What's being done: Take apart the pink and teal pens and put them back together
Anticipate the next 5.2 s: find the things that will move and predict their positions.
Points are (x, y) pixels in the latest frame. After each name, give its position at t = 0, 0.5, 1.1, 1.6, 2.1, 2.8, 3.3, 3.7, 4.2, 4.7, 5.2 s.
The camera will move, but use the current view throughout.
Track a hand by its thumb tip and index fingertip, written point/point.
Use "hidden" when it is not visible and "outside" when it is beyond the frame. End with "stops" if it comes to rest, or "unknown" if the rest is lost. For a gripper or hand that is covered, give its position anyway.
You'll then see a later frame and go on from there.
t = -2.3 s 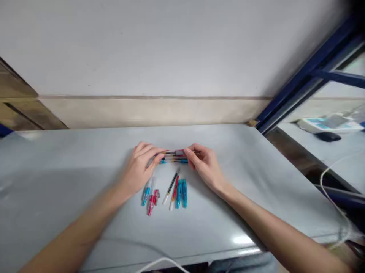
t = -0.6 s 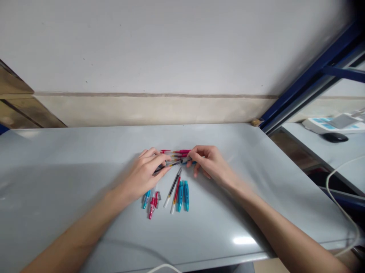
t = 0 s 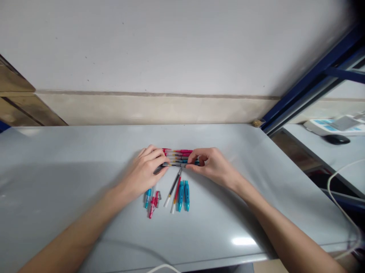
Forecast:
clear pen barrel with teal end: (148, 196) (148, 196) (148, 196) (148, 196) (138, 182) (146, 170) (146, 168) (153, 165) hidden hidden hidden
black ink refill: (172, 189) (172, 189) (172, 189) (172, 189) (172, 189) (170, 190) (165, 158) (176, 153) (176, 151) (173, 161) (164, 147)
left hand: (167, 165)/(169, 165) (167, 164)/(169, 164) (155, 166)/(147, 172) (146, 175)/(139, 174) (150, 167)/(144, 171) (151, 167)/(149, 170) (149, 167)/(150, 167) (161, 161)/(166, 157) (161, 159)/(169, 158) (168, 163)/(169, 162) (157, 152)/(158, 160)
right hand: (187, 165)/(190, 167) (189, 165)/(187, 169) (183, 166)/(179, 169) (189, 172)/(175, 183) (178, 175)/(179, 179) (176, 174)/(177, 179) (177, 153)/(173, 156) (198, 147)/(184, 150) (197, 146)/(185, 149) (182, 158)/(173, 156) (161, 189)/(164, 184)

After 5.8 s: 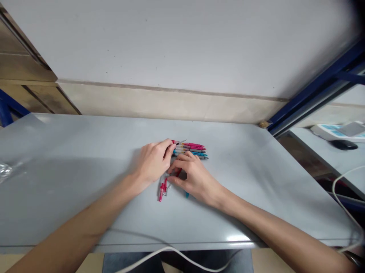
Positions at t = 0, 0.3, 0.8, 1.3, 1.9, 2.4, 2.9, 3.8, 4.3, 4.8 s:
teal pen grip section: (196, 186) (196, 186) (196, 186) (196, 186) (196, 186) (196, 186) (222, 136) (194, 148) (191, 152) (192, 148)
small metal spring: (169, 180) (170, 177) (189, 145) (190, 144) hidden hidden hidden hidden hidden hidden
left hand: (173, 145)/(171, 154) (172, 145)/(170, 152) (171, 145)/(169, 154) (173, 147)/(173, 154) (179, 155)/(179, 160) (177, 152)/(182, 151) (172, 152)/(176, 154) (177, 151)/(178, 153) stops
right hand: (169, 178)/(169, 175) (170, 177)/(172, 174) (190, 147)/(194, 146) (194, 142)/(201, 141) (183, 153)/(182, 152) (198, 191)/(197, 161) (225, 135)/(205, 142) (195, 143)/(190, 146) stops

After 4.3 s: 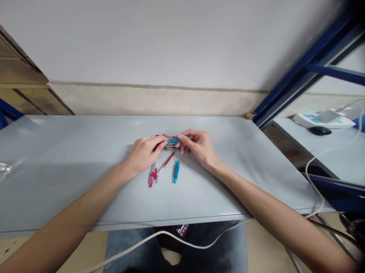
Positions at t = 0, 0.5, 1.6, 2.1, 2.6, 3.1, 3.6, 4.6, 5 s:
clear pen barrel with teal end: hidden hidden (138, 146) hidden hidden hidden hidden hidden (155, 132)
teal pen grip section: (174, 141) (175, 139) (170, 148) (175, 140) (173, 144) (175, 140) (173, 140) (175, 137) (177, 132)
left hand: (165, 143)/(169, 143) (165, 144)/(168, 145) (162, 154)/(177, 136) (165, 145)/(170, 139) (166, 145)/(169, 147) (167, 145)/(170, 145) (166, 144)/(167, 144) (164, 140)/(164, 140) (158, 133)/(155, 126)
right hand: (177, 134)/(176, 140) (179, 133)/(177, 138) (169, 149)/(163, 149) (175, 141)/(173, 140) (175, 140)/(180, 154) (173, 143)/(172, 140) (172, 145)/(172, 143) (179, 133)/(183, 150) (181, 130)/(184, 145)

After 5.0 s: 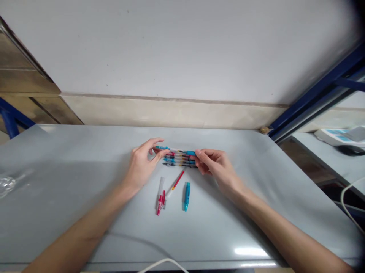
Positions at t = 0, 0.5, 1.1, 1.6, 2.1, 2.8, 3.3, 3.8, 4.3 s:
clear pen barrel with teal end: (165, 149) (173, 146) (169, 158) (166, 168) stops
clear pen barrel with pink end: (160, 200) (160, 200) (160, 200) (161, 201) (163, 201) (152, 184) (170, 168) hidden hidden
red ink refill: (176, 183) (176, 183) (176, 183) (176, 183) (176, 183) (176, 183) (188, 160) (184, 169) (179, 164)
teal pen grip section: (191, 153) (195, 152) (192, 157) (192, 171) hidden hidden (192, 172) stops
teal pen grip section: (187, 196) (187, 196) (187, 196) (187, 196) (187, 196) (177, 188) (173, 180) stops
left hand: (168, 150)/(165, 142) (166, 146)/(174, 138) (182, 180)/(174, 185) (182, 187)/(173, 200) (164, 175)/(155, 186) (165, 162)/(155, 170) (176, 166)/(172, 166) (182, 171)/(185, 170) (176, 165)/(180, 170)
right hand: (194, 150)/(196, 166) (199, 147)/(201, 165) (194, 156)/(192, 159) (192, 173)/(191, 171) (188, 174)/(179, 170) (185, 171)/(181, 176) (204, 153)/(196, 159) (192, 161)/(188, 167) (189, 170)/(181, 176)

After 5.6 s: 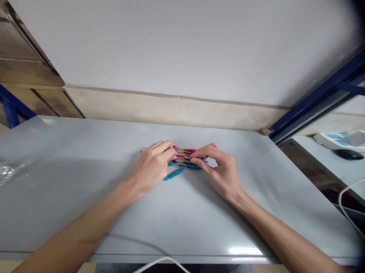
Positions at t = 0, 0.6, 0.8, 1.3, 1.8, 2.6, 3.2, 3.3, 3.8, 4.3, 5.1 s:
clear pen barrel with pink end: (172, 157) (170, 149) (170, 149) (169, 149) (169, 149) hidden hidden hidden hidden hidden hidden
red ink refill: (181, 157) (179, 147) (178, 147) (178, 147) (178, 148) hidden hidden hidden hidden hidden hidden
teal pen grip section: (173, 174) (172, 176) (175, 178) (196, 148) (198, 147) (188, 161) (190, 161) (189, 160) (190, 159) (190, 158) (191, 164)
small metal spring: (189, 158) (184, 147) hidden hidden hidden hidden hidden hidden hidden hidden hidden
left hand: (173, 154)/(174, 162) (165, 148)/(170, 154) (165, 149)/(171, 154) (165, 148)/(171, 154) (164, 148)/(171, 154) (183, 163)/(193, 153) (183, 164)/(195, 152) (182, 163)/(197, 149) (181, 160)/(185, 155) (182, 160)/(188, 158) (186, 168)/(192, 162)
right hand: (192, 159)/(191, 160) (180, 174)/(171, 172) (177, 178)/(170, 179) (204, 146)/(205, 148) (206, 145)/(207, 147) (190, 160)/(187, 160) (189, 159)/(190, 163) (191, 158)/(190, 162) (192, 160)/(192, 160) (193, 157)/(193, 157) (193, 153)/(199, 176)

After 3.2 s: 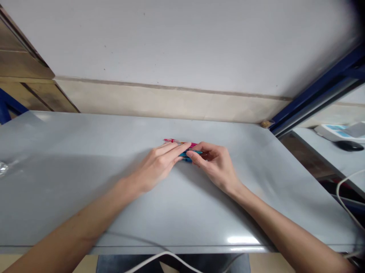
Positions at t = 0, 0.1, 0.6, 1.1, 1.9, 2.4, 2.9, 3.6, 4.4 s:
left hand: (181, 157)/(193, 145) (180, 156)/(195, 142) (178, 153)/(183, 148) (180, 153)/(186, 151) (184, 161)/(190, 155) (185, 161)/(186, 159) (180, 155)/(184, 152) (177, 154)/(183, 154) (178, 151)/(178, 152)
right hand: (187, 152)/(188, 156) (189, 151)/(188, 155) (190, 152)/(190, 153) (190, 150)/(191, 150) (191, 146)/(198, 169) (188, 149)/(198, 172) (189, 152)/(186, 154) (189, 149)/(194, 164) (194, 144)/(206, 161)

